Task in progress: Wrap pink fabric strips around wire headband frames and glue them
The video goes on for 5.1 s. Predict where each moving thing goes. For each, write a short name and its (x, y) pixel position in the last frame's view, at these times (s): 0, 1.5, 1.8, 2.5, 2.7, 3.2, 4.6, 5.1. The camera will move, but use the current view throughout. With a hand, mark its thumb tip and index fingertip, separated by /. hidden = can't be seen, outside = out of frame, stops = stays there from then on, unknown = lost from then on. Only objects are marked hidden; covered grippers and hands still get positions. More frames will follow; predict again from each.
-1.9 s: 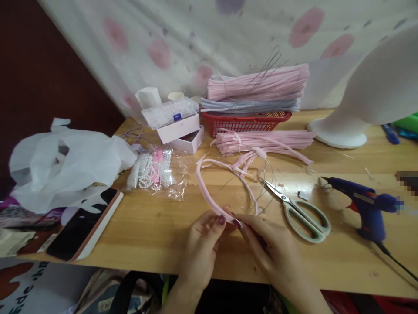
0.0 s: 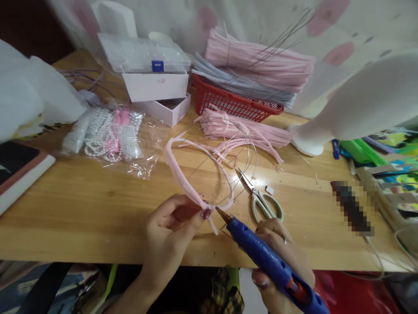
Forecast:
pink-wrapped wire headband frame: (199, 174) (198, 179) (192, 176) (192, 177) (192, 177) (190, 177) (193, 178) (193, 179)
blue hot glue gun: hidden hidden (288, 254) (283, 256) (283, 257) hidden (330, 215) (330, 215)
left hand: (210, 207)/(199, 201) (208, 209)/(198, 203) (181, 200)/(171, 188) (179, 204)/(170, 191) (176, 204)/(168, 192) (174, 201)/(166, 191) (179, 201)/(171, 191) (189, 204)/(179, 195)

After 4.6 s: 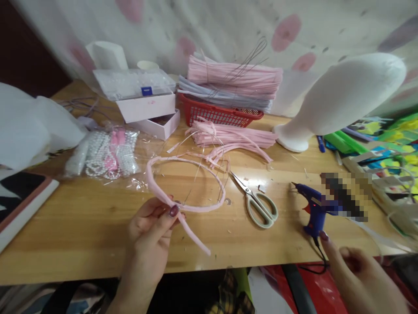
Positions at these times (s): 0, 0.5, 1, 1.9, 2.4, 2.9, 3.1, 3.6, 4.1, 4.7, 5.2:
pink-wrapped wire headband frame: (186, 184) (186, 185) (183, 190) (190, 188) (196, 189) (199, 198) (204, 203) (226, 204) (225, 216) (222, 212) (216, 210)
left hand: (175, 206)/(167, 198) (183, 207)/(174, 201) (169, 205)/(169, 207) (164, 202)/(159, 199) (162, 190)/(165, 191) (155, 209)/(175, 212) (171, 227)/(184, 223) (148, 232)/(137, 223) (204, 240)/(177, 226) (192, 226)/(181, 224) (178, 221)/(170, 224)
right hand: (317, 231)/(328, 255) (211, 240)/(206, 249) (226, 229)/(224, 243) (223, 205)/(227, 211) (232, 201)/(237, 208) (237, 208)/(243, 211) (242, 209)/(246, 211) (261, 208)/(263, 211) (257, 212)/(262, 213) (257, 204)/(261, 208) (259, 204)/(261, 206)

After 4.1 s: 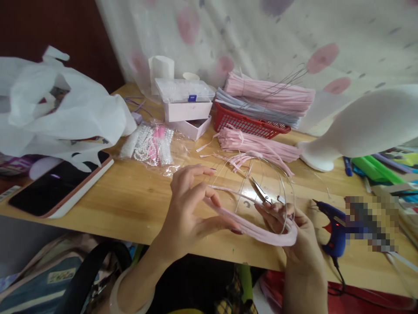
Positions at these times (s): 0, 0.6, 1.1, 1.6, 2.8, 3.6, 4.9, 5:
pink-wrapped wire headband frame: (253, 212) (251, 208) (246, 206) (247, 207) (240, 203) (228, 199) (225, 195) (224, 194)
left hand: (243, 222)/(217, 209) (232, 211)/(221, 208) (218, 206)/(212, 206) (229, 227)/(222, 195) (221, 216)/(219, 215) (219, 220)/(236, 210) (209, 212)/(225, 215) (209, 209)/(225, 214)
right hand: (282, 216)/(285, 219) (281, 209)/(284, 214) (285, 208)/(285, 212) (287, 211)/(287, 214) (288, 218)/(291, 228) (266, 222)/(271, 230) (259, 221)/(256, 220) (260, 219)/(254, 219)

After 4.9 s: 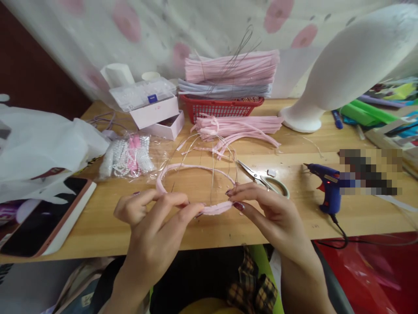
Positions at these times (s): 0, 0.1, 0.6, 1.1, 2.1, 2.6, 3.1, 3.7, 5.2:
pink-wrapped wire headband frame: (198, 188) (197, 187) (203, 189) (203, 190) (205, 185) (205, 187) (214, 183) (238, 195) (240, 195)
left hand: (185, 208)/(201, 207) (184, 206)/(200, 206) (175, 199)/(194, 203) (177, 200)/(196, 205) (201, 201)/(215, 201) (198, 207)/(217, 217) (126, 195)/(133, 201) (192, 205)/(193, 187) (179, 205)/(183, 196)
right hand: (237, 203)/(231, 203) (238, 201)/(229, 203) (236, 210)/(229, 205) (235, 217)/(228, 211) (230, 209)/(225, 210) (228, 209)/(222, 209) (257, 200)/(250, 203) (291, 201)/(284, 204) (299, 198)/(290, 199)

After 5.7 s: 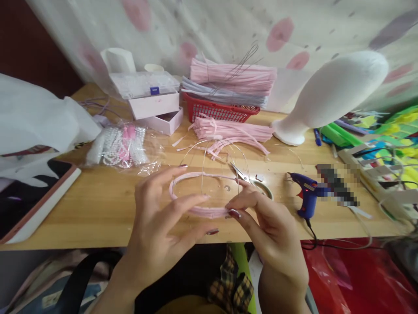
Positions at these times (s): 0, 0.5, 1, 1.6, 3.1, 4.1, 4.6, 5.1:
pink-wrapped wire headband frame: (206, 194) (208, 190) (213, 190) (211, 193) (234, 180) (213, 183) (206, 169) (208, 174)
blue hot glue gun: (308, 188) (308, 188) (308, 188) (308, 188) (308, 188) (308, 188) (308, 188) (319, 190)
left hand: (209, 216)/(208, 199) (212, 208)/(214, 195) (207, 205)/(204, 209) (209, 208)/(206, 212) (160, 196)/(165, 193) (217, 202)/(220, 206) (196, 179)/(200, 187) (202, 181)/(205, 190)
right hand: (233, 210)/(230, 216) (233, 208)/(231, 215) (237, 210)/(229, 209) (237, 212)/(230, 219) (271, 197)/(262, 199) (233, 200)/(231, 201) unknown

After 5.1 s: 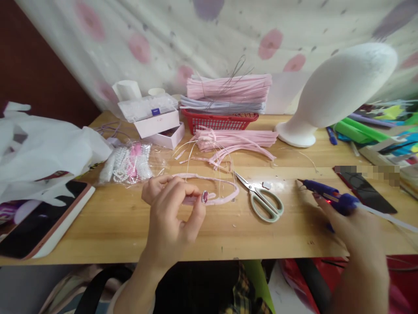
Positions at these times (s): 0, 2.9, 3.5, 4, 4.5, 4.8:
pink-wrapped wire headband frame: (202, 188) (211, 191) (209, 190) (204, 191) (192, 191) (188, 191)
blue hot glue gun: (333, 198) (352, 219) (330, 207) (324, 205) stops
left hand: (196, 195)/(199, 204) (212, 207)/(215, 214) (209, 205)/(214, 211) (202, 203)/(206, 210) (185, 202)/(188, 207) (175, 202)/(179, 207)
right hand: (313, 197)/(328, 209) (332, 206)/(312, 211) (314, 205)/(318, 216) (233, 218)/(233, 208) (214, 208)/(211, 213) (208, 207)/(205, 214)

